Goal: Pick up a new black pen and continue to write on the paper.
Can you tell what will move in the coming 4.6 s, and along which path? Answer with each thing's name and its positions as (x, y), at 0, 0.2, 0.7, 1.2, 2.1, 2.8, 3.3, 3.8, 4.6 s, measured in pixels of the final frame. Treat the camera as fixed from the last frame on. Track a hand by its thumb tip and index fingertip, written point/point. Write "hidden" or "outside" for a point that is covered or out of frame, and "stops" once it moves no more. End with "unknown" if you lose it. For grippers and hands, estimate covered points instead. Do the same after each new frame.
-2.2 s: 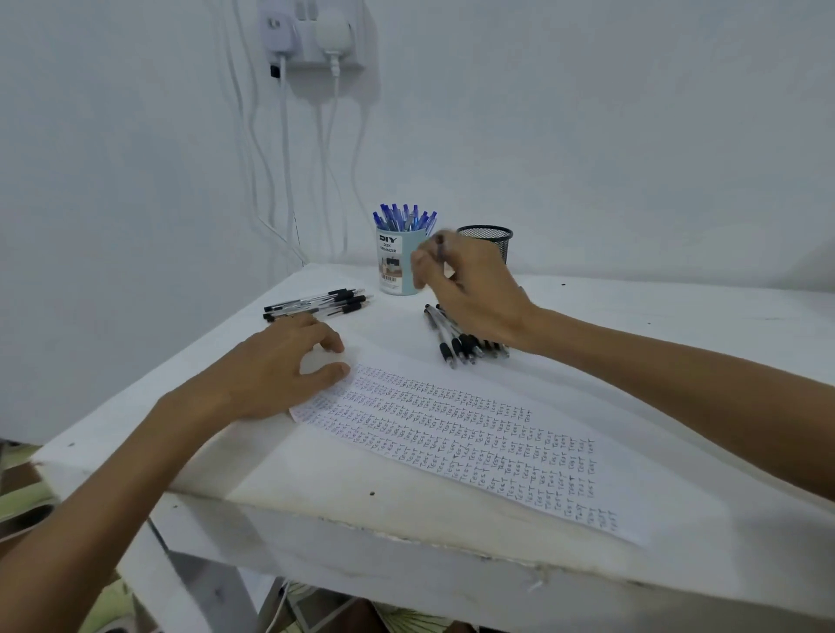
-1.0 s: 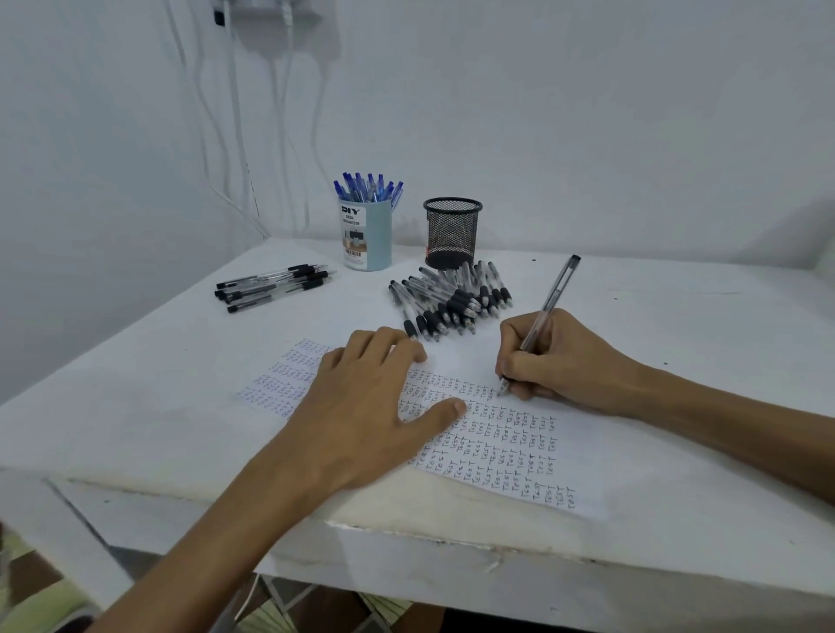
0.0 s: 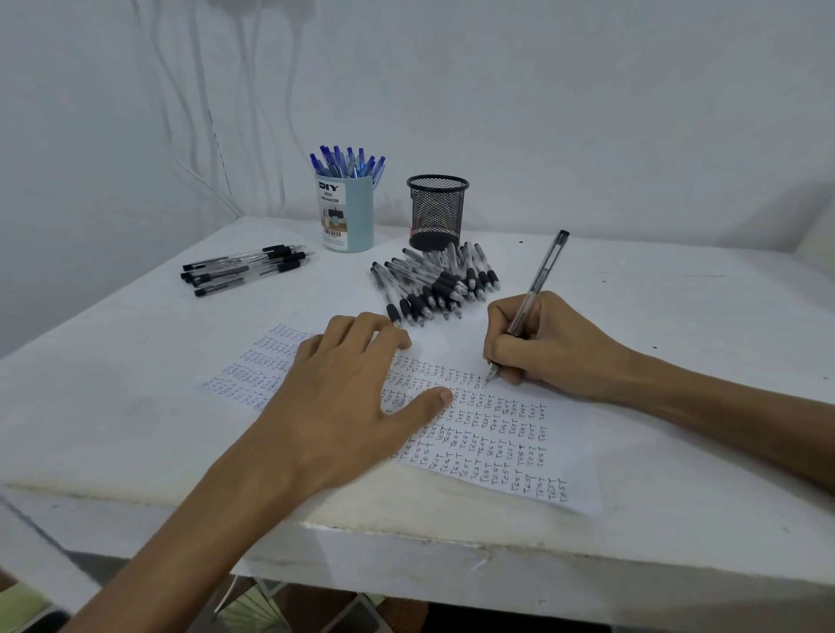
black pen with clear barrel: (528, 304) (529, 301) (530, 300) (536, 284) (450, 239) hidden hidden hidden hidden
black pen with clear barrel: hidden hidden hidden hidden hidden hidden (250, 256) (291, 248) (463, 248)
left hand: (448, 389)/(419, 344) (448, 390)/(419, 345) (448, 389)/(419, 342) (445, 388)/(418, 342) (284, 318)/(292, 315) (279, 318)/(287, 316) (283, 322)/(282, 320) (283, 322)/(281, 321) (348, 338)/(342, 313)
right hand: (485, 351)/(498, 360) (490, 349)/(500, 358) (489, 346)/(501, 358) (497, 280)/(501, 323) (419, 225)/(453, 265) (346, 243)/(355, 242) (286, 246)/(260, 234) (332, 234)/(316, 224) (429, 233)/(453, 264)

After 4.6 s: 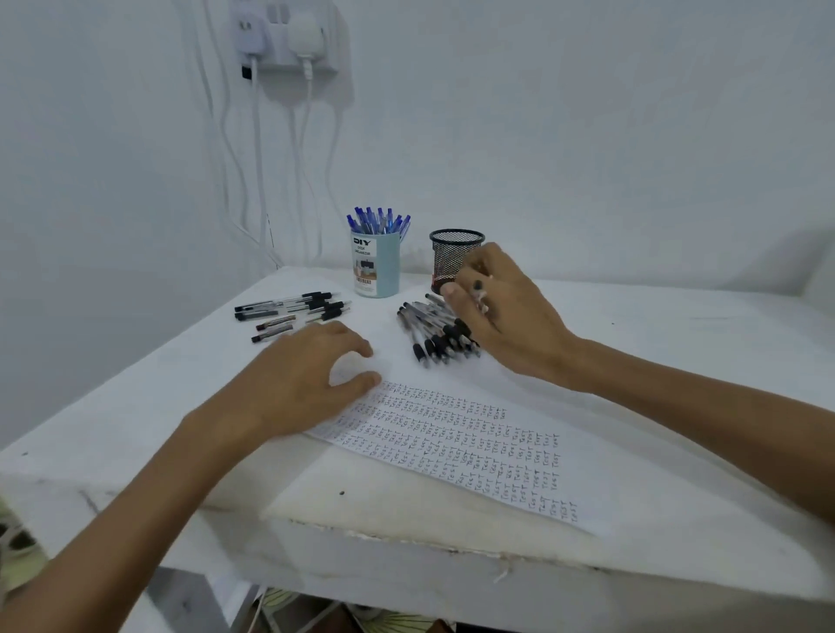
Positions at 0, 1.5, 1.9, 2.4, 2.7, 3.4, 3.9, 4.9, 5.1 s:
black pen with clear barrel: (480, 296) (545, 347) (545, 345) (543, 346) (546, 345) (545, 342) (545, 339) (561, 326) (542, 333)
left hand: (382, 373)/(375, 352) (509, 432)/(488, 397) (510, 432)/(489, 397) (510, 429)/(488, 396) (509, 431)/(487, 396) (510, 429)/(488, 395) (511, 428)/(489, 393) (508, 428)/(488, 391) (489, 426)/(475, 388)
right hand: (451, 284)/(472, 310) (509, 392)/(518, 401) (512, 390)/(518, 398) (510, 391)/(515, 400) (511, 391)/(517, 401) (513, 388)/(519, 398) (510, 383)/(524, 393) (525, 329)/(530, 356) (507, 326)/(508, 354)

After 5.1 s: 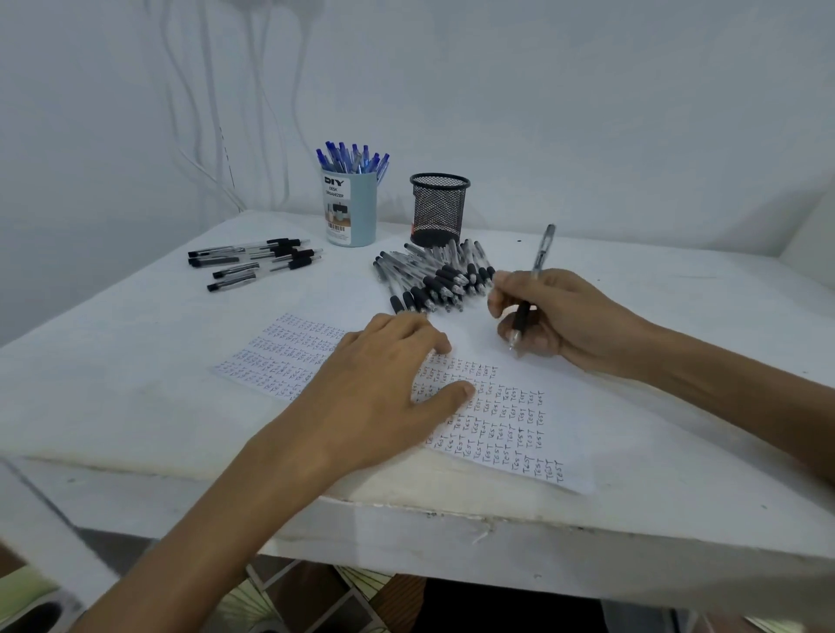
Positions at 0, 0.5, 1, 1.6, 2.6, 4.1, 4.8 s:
black pen with clear barrel: (532, 286) (508, 275) (466, 248) hidden hidden hidden hidden
black pen with clear barrel: (262, 274) (262, 274) (267, 272) (273, 271) (407, 231) (541, 299) (539, 297)
left hand: (473, 384)/(457, 344) (342, 317)/(349, 313) (274, 276)/(281, 269) (261, 277)/(272, 262) (386, 242)/(399, 261) (497, 401)/(470, 362) (497, 401)/(471, 362)
right hand: (495, 278)/(494, 308) (492, 246)/(473, 288) (451, 237)/(473, 250) (436, 214)/(438, 224) (421, 201)/(459, 264) (502, 352)/(507, 361) (500, 351)/(508, 361)

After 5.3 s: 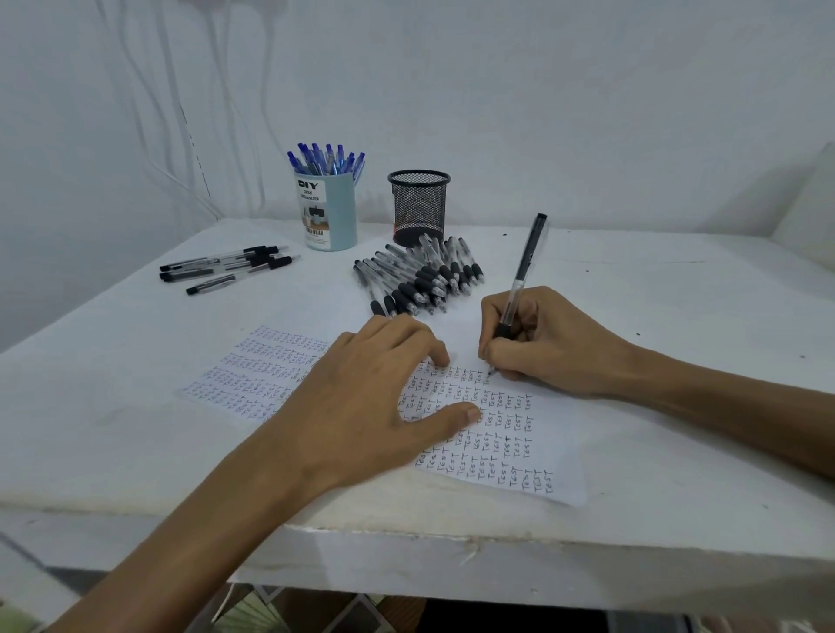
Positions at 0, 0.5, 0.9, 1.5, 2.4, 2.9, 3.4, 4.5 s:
black pen with clear barrel: (518, 291) (515, 290) (523, 278) (468, 257) hidden hidden hidden hidden
black pen with clear barrel: (241, 275) (241, 275) (241, 275) (251, 266) (262, 257) (324, 240) (484, 219) (551, 294)
left hand: (480, 407)/(454, 367) (479, 407)/(453, 367) (469, 395)/(450, 360) (282, 280)/(284, 282) (250, 265)/(261, 251) (337, 244)/(318, 222) (423, 308)/(415, 302) (503, 413)/(479, 378)
right hand: (483, 349)/(494, 360) (484, 348)/(496, 355) (484, 282)/(482, 321) (442, 229)/(443, 279) (384, 232)/(389, 233) (347, 249)/(360, 249) (439, 208)/(477, 267) (499, 331)/(502, 343)

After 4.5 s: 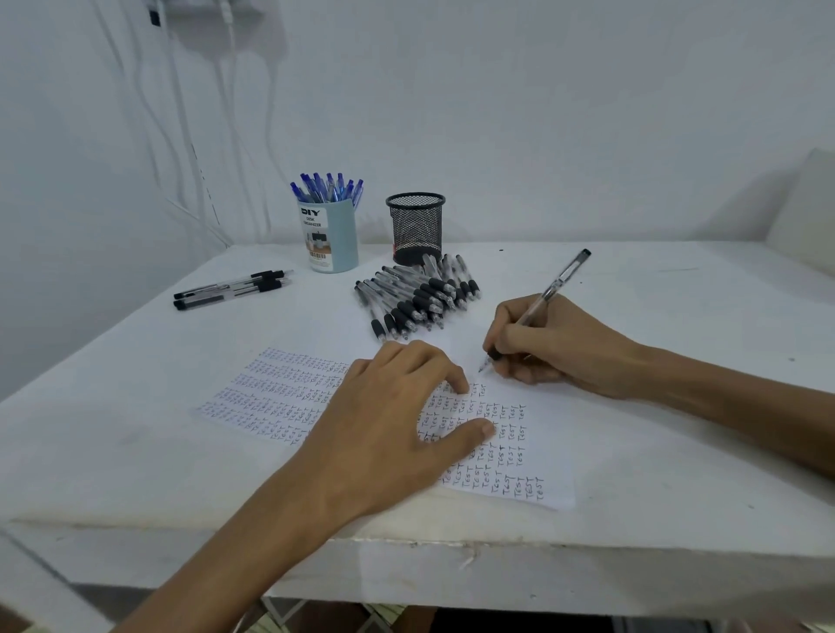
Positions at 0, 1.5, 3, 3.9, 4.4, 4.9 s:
right hand: (492, 345)/(496, 356) (491, 358)/(507, 367) (493, 361)/(510, 369) (493, 357)/(510, 366) (493, 355)/(510, 364) (491, 338)/(514, 354)

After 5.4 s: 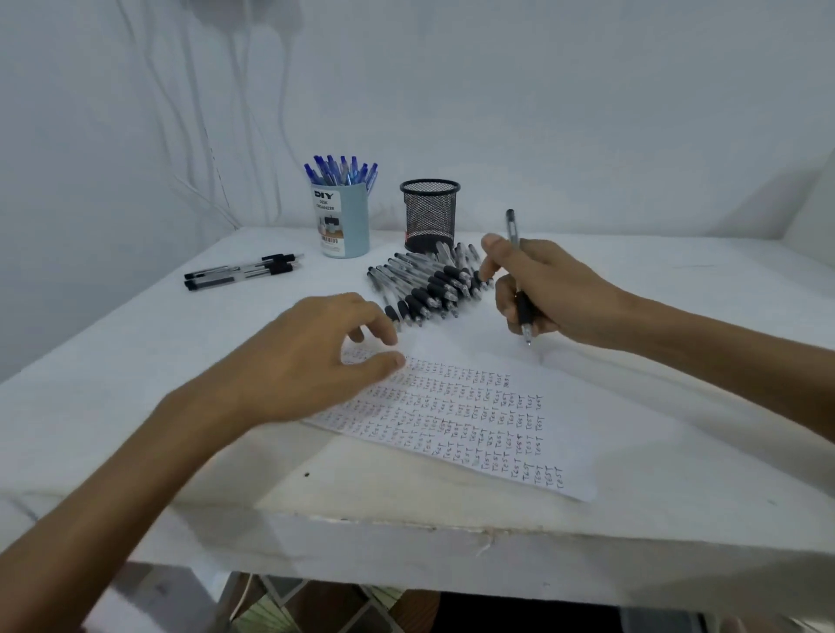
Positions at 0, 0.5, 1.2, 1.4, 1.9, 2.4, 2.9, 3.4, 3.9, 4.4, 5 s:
black pen with clear barrel: (519, 275) (429, 248) hidden hidden hidden hidden hidden hidden hidden hidden hidden
black pen with clear barrel: hidden hidden (249, 266) (248, 264) (290, 245) (362, 254) (447, 241) (546, 260) (556, 306) stops
left hand: (405, 355)/(398, 344) (283, 269)/(281, 256) (277, 270)/(268, 264) (276, 264)/(260, 268) (314, 235)/(305, 240) (344, 253)/(346, 265) (385, 264)/(406, 292) (507, 386)/(488, 361) (527, 409)/(489, 362) stops
right hand: (484, 235)/(483, 283) (413, 245)/(449, 249) (398, 243)/(418, 235) (398, 245)/(417, 237) (374, 248)/(371, 220) (394, 247)/(401, 237) (416, 227)/(482, 267) (535, 214)/(504, 285) (517, 344)/(517, 354) (519, 356)/(530, 366) (520, 352)/(533, 361)

